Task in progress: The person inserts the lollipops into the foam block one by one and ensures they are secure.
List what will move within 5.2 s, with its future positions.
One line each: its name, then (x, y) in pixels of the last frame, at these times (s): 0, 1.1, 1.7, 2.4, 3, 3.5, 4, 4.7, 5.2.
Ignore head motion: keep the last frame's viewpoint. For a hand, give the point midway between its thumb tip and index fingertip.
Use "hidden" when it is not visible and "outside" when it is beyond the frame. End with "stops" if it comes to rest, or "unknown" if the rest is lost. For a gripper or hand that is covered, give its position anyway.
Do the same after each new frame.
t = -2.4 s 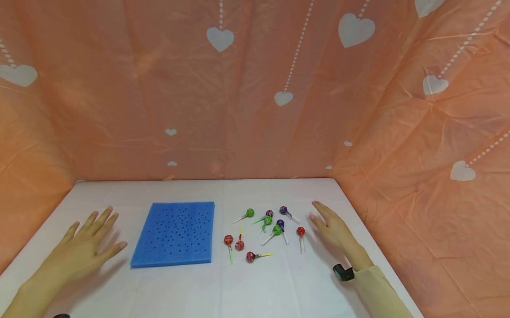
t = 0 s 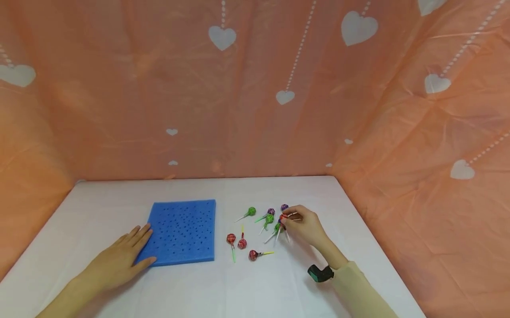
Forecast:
red lollipop with white stick: (283, 220) (223, 195) (193, 195) (175, 198) (171, 202) (168, 207) stops
right hand: (280, 217) (219, 196) (190, 196) (171, 198) (166, 203) (162, 208) (161, 209) (168, 204) (207, 200)

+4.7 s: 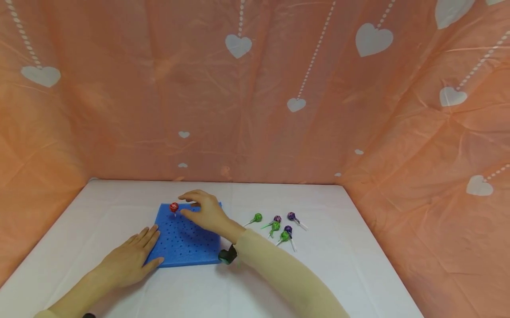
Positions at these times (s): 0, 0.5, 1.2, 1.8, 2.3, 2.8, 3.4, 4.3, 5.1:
green lollipop with white stick: (257, 217) (257, 217) (257, 217) (258, 218) (257, 218) (258, 217) (254, 211) (232, 203) (208, 205)
right hand: (176, 205) (215, 203) (257, 210) (256, 217) (254, 218) (255, 218) (251, 210) (227, 201) (203, 204)

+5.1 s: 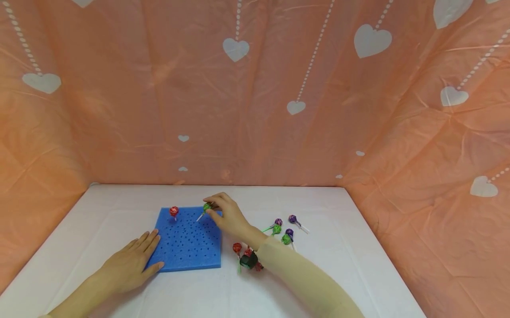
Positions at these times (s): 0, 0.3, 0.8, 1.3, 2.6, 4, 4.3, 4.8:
green lollipop with white stick: (207, 208) (200, 208) (194, 208) (189, 209) stops
right hand: (202, 207) (196, 207) (188, 208) (184, 209) (180, 208) (226, 227) (231, 238) (232, 247)

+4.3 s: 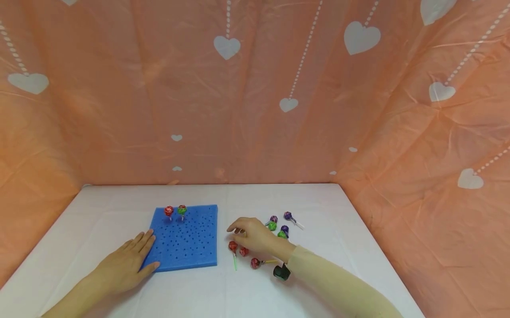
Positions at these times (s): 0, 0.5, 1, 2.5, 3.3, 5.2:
red lollipop with green stick: (233, 246) (232, 247) (233, 246) (230, 222) (214, 209) (195, 209)
right hand: (226, 236) (227, 246) (228, 246) (225, 224) (208, 210) (189, 209)

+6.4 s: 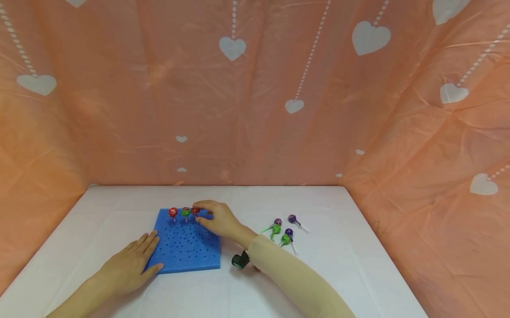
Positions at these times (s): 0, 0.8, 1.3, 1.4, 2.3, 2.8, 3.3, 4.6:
dark red lollipop with yellow stick: (260, 266) (260, 266) (260, 266) (260, 266) (259, 267) (258, 267) (255, 257) (223, 213)
right hand: (191, 213) (215, 219) (239, 234) (244, 240) (253, 267) (252, 268) (249, 259) (217, 214)

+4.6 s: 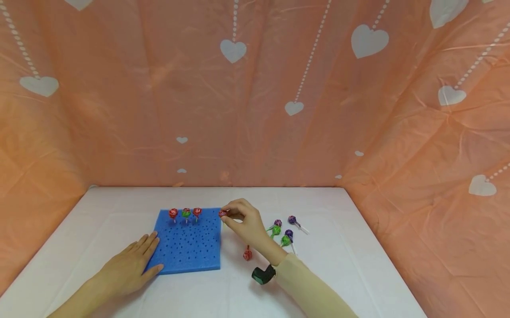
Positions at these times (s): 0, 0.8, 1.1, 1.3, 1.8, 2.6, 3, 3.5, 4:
dark red lollipop with yellow stick: (223, 214) (214, 205) (211, 206) (210, 206) (208, 207) stops
right hand: (218, 215) (209, 205) (206, 206) (206, 206) (204, 207) (203, 211) (203, 212) (212, 212) (233, 231)

